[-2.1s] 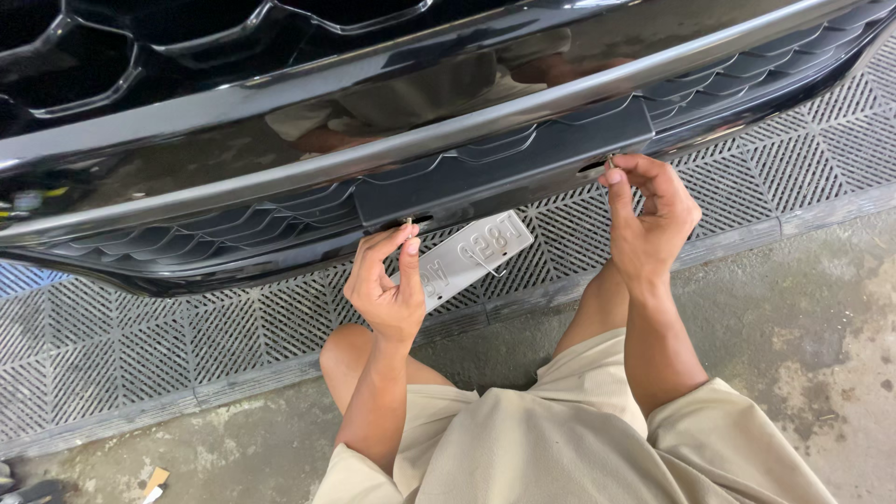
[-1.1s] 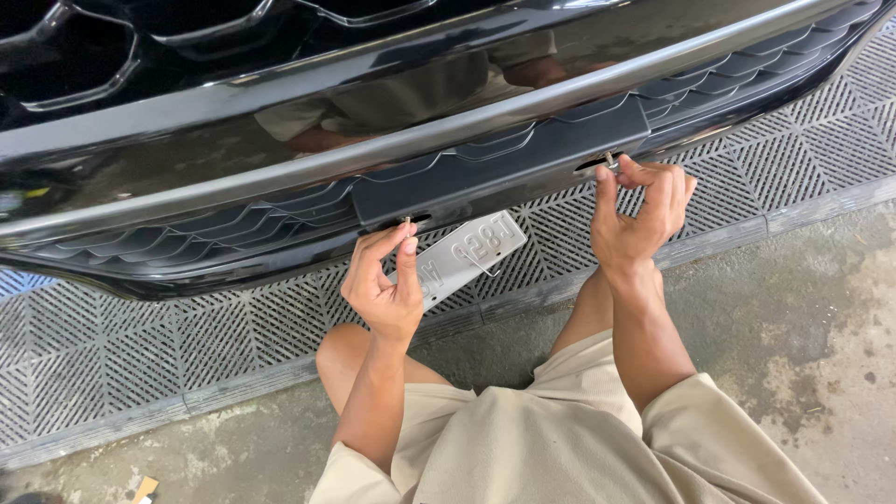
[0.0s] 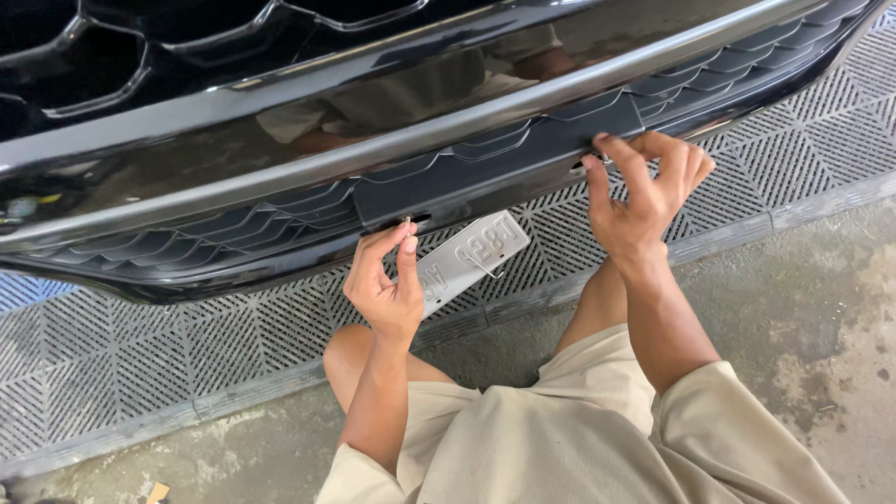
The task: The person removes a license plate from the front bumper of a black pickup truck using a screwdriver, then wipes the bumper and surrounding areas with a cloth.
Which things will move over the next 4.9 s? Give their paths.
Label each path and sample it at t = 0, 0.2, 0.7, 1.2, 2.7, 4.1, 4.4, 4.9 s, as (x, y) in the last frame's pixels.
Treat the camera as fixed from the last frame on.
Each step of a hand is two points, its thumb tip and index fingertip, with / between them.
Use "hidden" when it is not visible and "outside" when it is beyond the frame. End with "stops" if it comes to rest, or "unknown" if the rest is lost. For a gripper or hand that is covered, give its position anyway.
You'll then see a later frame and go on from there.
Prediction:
left hand: (411, 236)/(404, 226) (409, 237)/(405, 228) (412, 238)/(404, 228) (417, 233)/(397, 237) (388, 241)/(424, 229) (468, 314)/(465, 312) (462, 332)/(459, 328) (480, 312)/(483, 307)
right hand: (586, 156)/(601, 140) (594, 165)/(600, 168) (506, 355)/(507, 348) (501, 356)/(503, 351) (520, 301)/(531, 304) (520, 263)/(522, 261) (550, 306)/(564, 298) (513, 304)/(515, 312)

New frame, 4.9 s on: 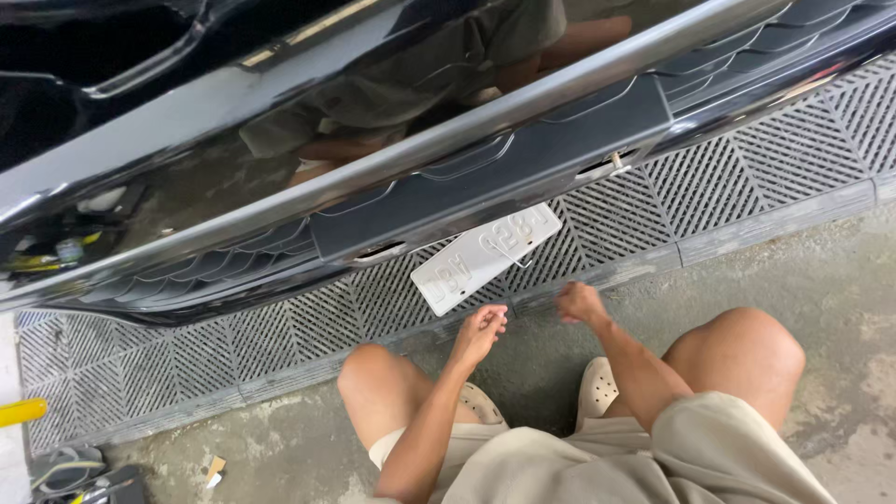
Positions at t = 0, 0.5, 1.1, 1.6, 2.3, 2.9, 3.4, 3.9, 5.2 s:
left hand: (507, 305)/(512, 299) (516, 300)/(527, 319) (406, 437)/(416, 458) (305, 413)/(318, 432) (348, 380)/(350, 367) (352, 343)/(361, 342) (336, 367)/(344, 368) (333, 376)/(343, 378) (324, 400)/(334, 401)
right hand: (545, 294)/(547, 303) (566, 243)/(583, 228) (588, 231)/(562, 240) (624, 218)/(589, 224) (535, 268)/(508, 291) (418, 316)/(430, 309) (420, 309)/(429, 304) (428, 307)/(434, 302) (462, 299)/(427, 313)

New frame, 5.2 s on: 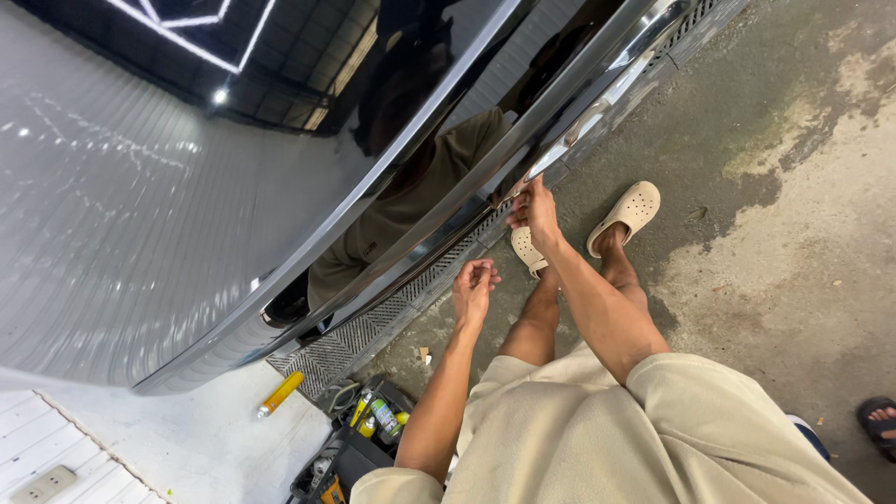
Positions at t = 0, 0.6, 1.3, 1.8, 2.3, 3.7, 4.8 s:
left hand: (488, 264)/(492, 262) outside outside outside outside outside outside
right hand: (536, 173)/(518, 192) (562, 139)/(547, 157) (582, 49)/(562, 90) (553, 273)/(556, 274) (527, 293)/(537, 287) outside (341, 459)/(322, 437)

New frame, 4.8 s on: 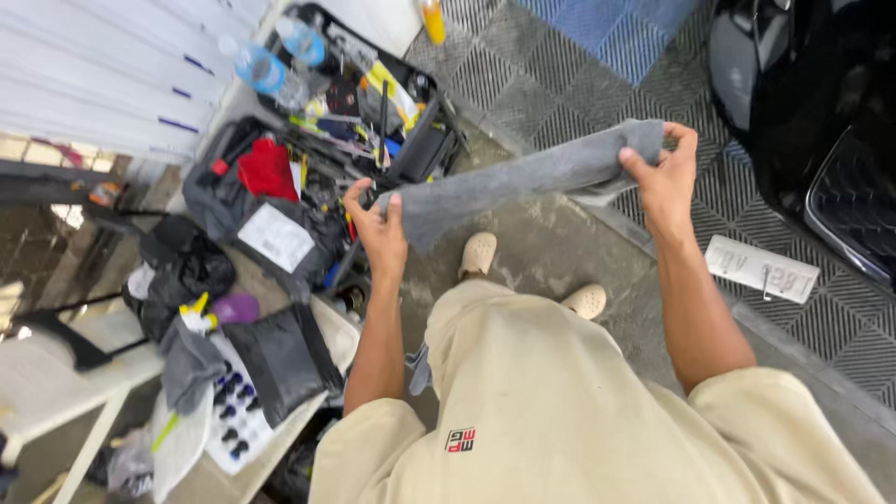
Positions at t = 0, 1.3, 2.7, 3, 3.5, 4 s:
large gray towel: (518, 174) (388, 118) (388, 118) (388, 118) (388, 118) hidden
small blue-gray cloth: (210, 196) (202, 196) (546, 188) (621, 259) (694, 261) (764, 355)
left hand: (401, 198)/(378, 184) (178, 191)/(174, 194) (507, 197)/(477, 136) (580, 239)/(576, 223) (678, 259)/(671, 250) (731, 340)/(735, 333)
right hand: (627, 155)/(656, 128) (443, 176)/(437, 165) (580, 206)/(600, 162) (647, 262)/(660, 252) (709, 313)/(742, 289) (754, 348)/(754, 342)

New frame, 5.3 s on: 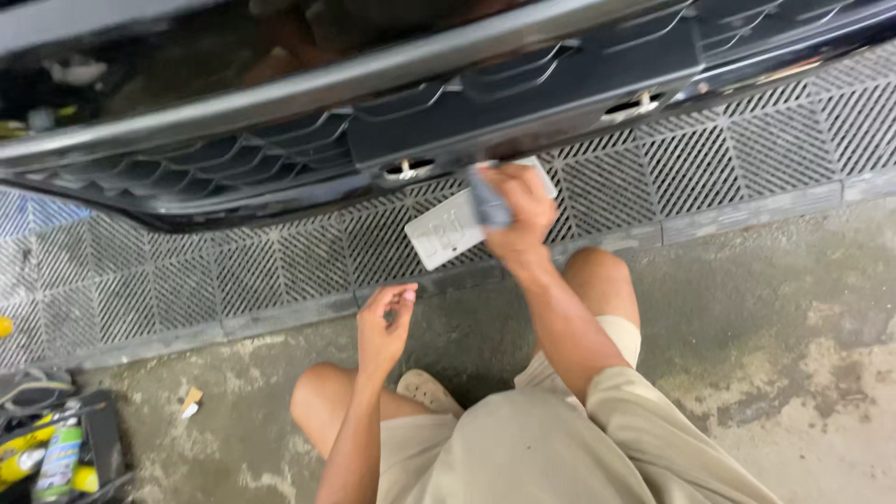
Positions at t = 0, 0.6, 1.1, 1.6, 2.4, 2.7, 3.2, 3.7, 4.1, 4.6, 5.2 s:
small blue-gray cloth: (489, 199) (550, 175) (590, 242) (620, 218) (535, 180) (463, 199) (450, 248) (467, 256) (443, 266) (481, 286) (485, 188)
left hand: (408, 294)/(410, 286) (381, 312)/(381, 302) (437, 311)/(429, 288) (439, 331)/(436, 310) (432, 290)/(425, 269) (417, 283)/(411, 265) (414, 282)/(398, 265) (423, 253)/(421, 247) (425, 262)/(431, 259) (454, 271)/(420, 239) (415, 259)/(412, 252)
right hand: (482, 189)/(487, 176) (540, 166)/(548, 167) (597, 245)/(581, 206) (626, 211)/(613, 188) (536, 158)/(539, 156) (456, 182)/(456, 175) (442, 237)/(440, 215) (509, 238)/(490, 231) (496, 254)/(497, 224) (494, 266)/(487, 252) (491, 186)/(488, 162)

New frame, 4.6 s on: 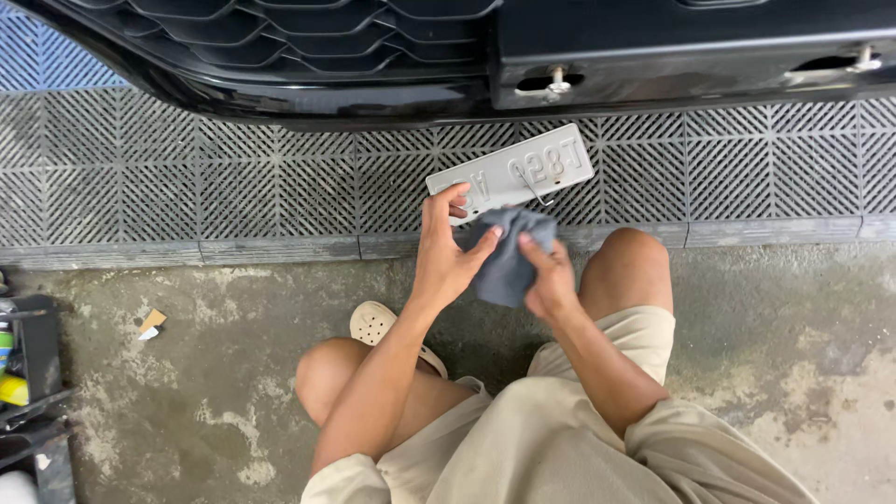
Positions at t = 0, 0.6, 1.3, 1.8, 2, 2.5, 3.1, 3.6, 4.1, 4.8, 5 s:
small blue-gray cloth: (507, 253) (551, 146) (498, 193) (517, 154) (512, 161) (473, 151) (522, 157) (600, 157) (484, 154) (556, 146) (667, 141)
left hand: (493, 231)/(464, 189) (458, 209)/(455, 201) (441, 198)/(438, 195) (430, 199)/(431, 195) (433, 199)/(434, 196) (438, 194)/(439, 193) (438, 199)/(439, 198) (434, 200)/(437, 199) (431, 204)/(433, 201) (419, 200)/(422, 200) (408, 200)/(410, 200)
right hand: (527, 234)/(518, 220) (556, 145)/(568, 115) (528, 188)/(542, 154) (521, 173)/(520, 123) (530, 184)/(528, 131) (478, 178)/(477, 137) (528, 167)/(524, 115) (606, 156)/(614, 127) (492, 171)/(491, 138) (567, 147)/(582, 134) (681, 129)/(695, 123)

